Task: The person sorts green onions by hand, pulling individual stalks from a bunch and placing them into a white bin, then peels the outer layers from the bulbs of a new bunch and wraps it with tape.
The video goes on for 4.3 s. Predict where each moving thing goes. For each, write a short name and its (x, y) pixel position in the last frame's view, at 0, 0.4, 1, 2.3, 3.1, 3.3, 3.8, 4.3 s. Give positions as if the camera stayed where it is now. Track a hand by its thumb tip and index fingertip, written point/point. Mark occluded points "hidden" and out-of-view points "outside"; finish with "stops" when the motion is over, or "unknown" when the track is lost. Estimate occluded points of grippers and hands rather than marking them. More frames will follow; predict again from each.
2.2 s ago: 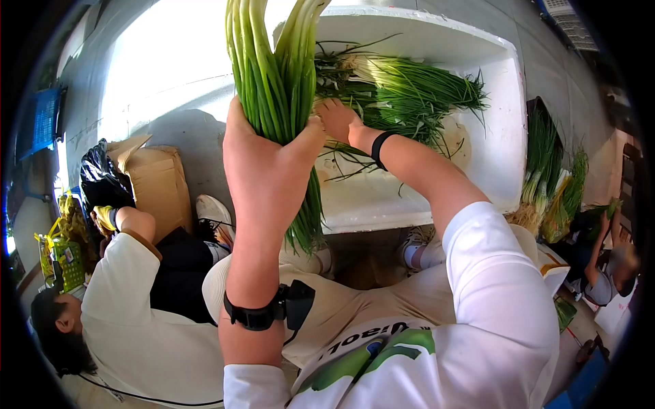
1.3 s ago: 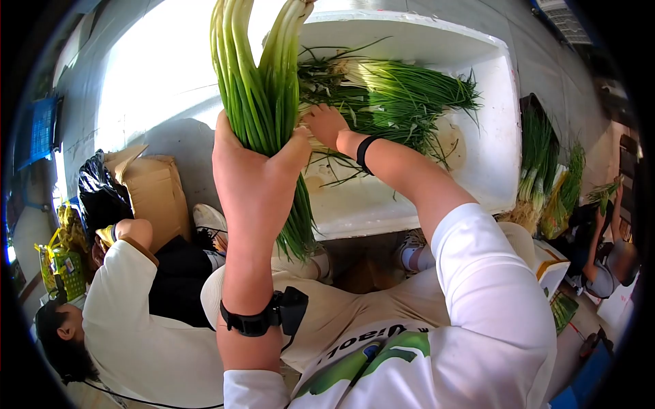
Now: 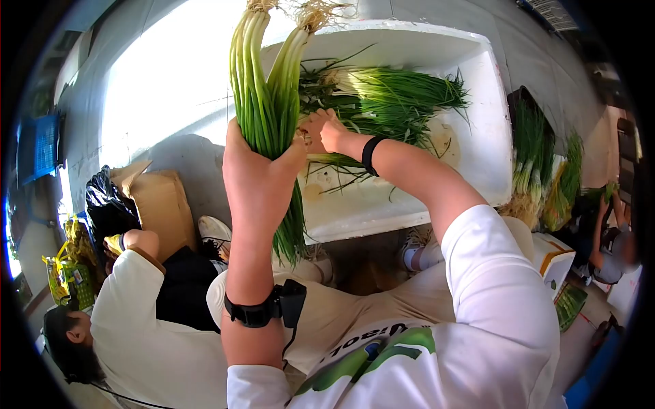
right hand: (312, 142)/(303, 126) (324, 139)/(319, 124) (326, 128)/(319, 116) (324, 123)/(316, 105) (306, 126)/(318, 123) (311, 124)/(304, 115) (323, 127)/(328, 128) (309, 122)/(307, 129)

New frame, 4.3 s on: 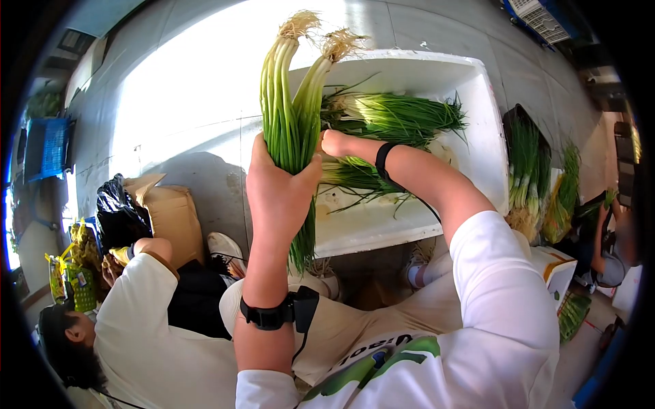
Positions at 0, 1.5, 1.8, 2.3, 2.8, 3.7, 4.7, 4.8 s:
large bunch of green onions: (292, 149) (297, 150) (295, 149) (293, 148) (294, 150) (295, 151) (296, 190) (296, 193)
small bunch of green onions: (377, 133) (377, 133) (377, 133) (377, 133) (377, 133) (365, 194) (378, 223) (375, 231)
left hand: (315, 154)/(293, 141) (320, 153)/(294, 143) (316, 155)/(292, 139) (316, 153)/(293, 141) (314, 154)/(291, 140) (319, 162)/(290, 146) (330, 188)/(306, 157) (327, 192)/(307, 161)
right hand: (319, 145)/(317, 151) (313, 163)/(305, 154) (310, 139)/(309, 131) (311, 152)/(304, 139) (319, 157)/(319, 148) (313, 147)/(313, 139) (334, 178)/(324, 159) (315, 171)/(322, 158)

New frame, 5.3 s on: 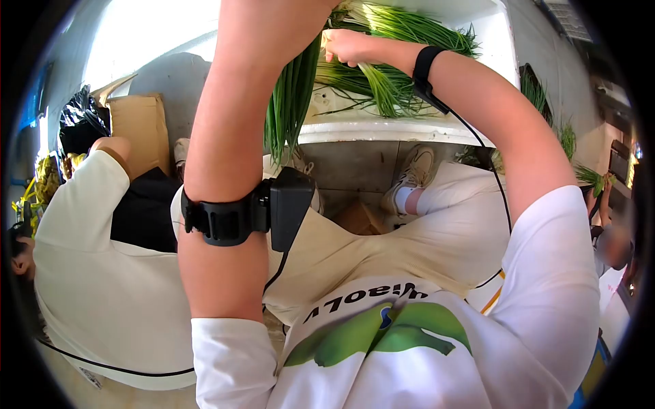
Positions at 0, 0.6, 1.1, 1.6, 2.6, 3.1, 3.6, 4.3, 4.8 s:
large bunch of green onions: (297, 66) outside outside (393, 1) (402, 20) outside outside (433, 24) (429, 27)
small bunch of green onions: (377, 80) (404, 61) (498, 55) (540, 84) (498, 64) (565, 87) (538, 46) (526, 31) (511, 25)
left hand: outside outside (379, 9)/outside (430, 17)/outside (418, 36)/(400, 11) (406, 4)/outside (469, 11)/outside (479, 56)/(461, 22) (474, 51)/(457, 22)
right hand: (326, 44)/(319, 44) (345, 51)/(324, 37) (405, 14)/outside (439, 7)/outside (487, 44)/(480, 42) (534, 29)/outside unknown

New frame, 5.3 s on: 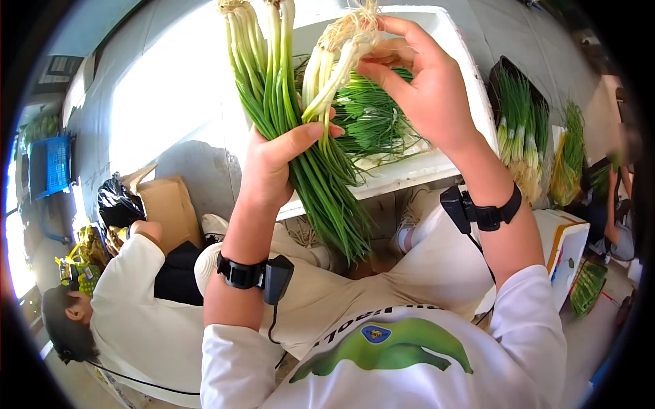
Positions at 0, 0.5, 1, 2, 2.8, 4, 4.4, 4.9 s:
large bunch of green onions: (287, 128) (285, 130) (277, 131) (272, 128) (263, 129) (259, 127) (256, 132) (249, 124)
small bunch of green onions: (319, 100) (312, 104) (297, 99) (310, 95) (289, 99) (282, 87) (278, 97) (272, 96)
left hand: (318, 125)/(320, 101) (312, 126)/(315, 104) (300, 124)/(305, 108) (304, 131)/(308, 101) (288, 116)/(292, 99) (289, 118)/(281, 97) (281, 125)/(272, 103) (281, 118)/(273, 106)
right hand: (365, 67)/(365, 22) (426, 30)/(426, 6) (507, 49)/(504, 45) (515, 66)/(523, 55) (426, 74)/(425, 76) (448, 53)/(448, 50) (423, 50)/(422, 52) (420, 56)/(422, 57)

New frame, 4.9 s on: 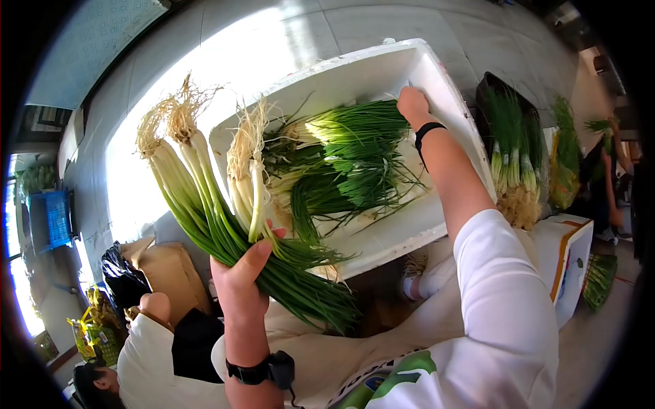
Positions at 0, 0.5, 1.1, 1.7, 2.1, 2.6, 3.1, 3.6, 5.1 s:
large bunch of green onions: (233, 245) (239, 264) (251, 273) (248, 259) (246, 254) (252, 254) (257, 264) (254, 272) (276, 298)
small bunch of green onions: (251, 210) (259, 220) (261, 220) (252, 212) (252, 209) (263, 209) (266, 216) (269, 224) (323, 268)
single thin green onion: hidden (481, 60) (548, 77) (506, 83) (515, 70) (521, 76) (535, 73) (537, 64) hidden
left hand: (264, 240)/(254, 216) (270, 260)/(259, 223) (282, 261)/(264, 227) (275, 251)/(254, 221) (276, 248)/(257, 223) (283, 249)/(261, 221) (285, 256)/(264, 226) (285, 260)/(268, 231) (316, 311)/(305, 257)
right hand: (403, 97)/(405, 96) (480, 44)/(479, 45) (554, 72)/(547, 67) (509, 79)/(508, 78) (520, 72)/(518, 64) (529, 79)/(529, 69) (542, 75)/(540, 67) (545, 67)/(538, 58) (470, 95)/(459, 57)

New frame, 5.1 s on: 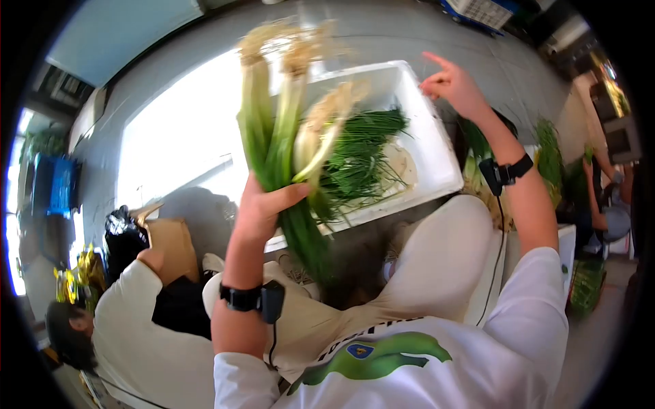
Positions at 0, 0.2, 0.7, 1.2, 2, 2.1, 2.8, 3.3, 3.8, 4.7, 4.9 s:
large bunch of green onions: (278, 179) (280, 177) (298, 167) (297, 167) (273, 176) (279, 173) (277, 173) (279, 173) stops
small bunch of green onions: (312, 158) (303, 155) (309, 149) (324, 149) (300, 150) (307, 149) (302, 147) (305, 150) (313, 153) (303, 153) (306, 153)
left hand: (304, 184)/(301, 158) (304, 184)/(303, 163) (319, 172)/(310, 152) (323, 169)/(317, 150) (299, 173)/(298, 152) (304, 172)/(305, 153) (297, 162)/(304, 145) (299, 164)/(307, 148) (309, 169)/(316, 150) (297, 166)/(304, 154) (301, 165)/(307, 151)
right hand: (422, 86)/(417, 64) (473, 89)/(471, 80) (460, 125)/(460, 117) (439, 98)/(429, 92) (311, 140)/(320, 135) (320, 137)/(327, 133) (320, 125)/(319, 123) (318, 141)/(321, 143) (329, 129)/(331, 140) (321, 133)/(322, 131) (319, 142)/(321, 142)

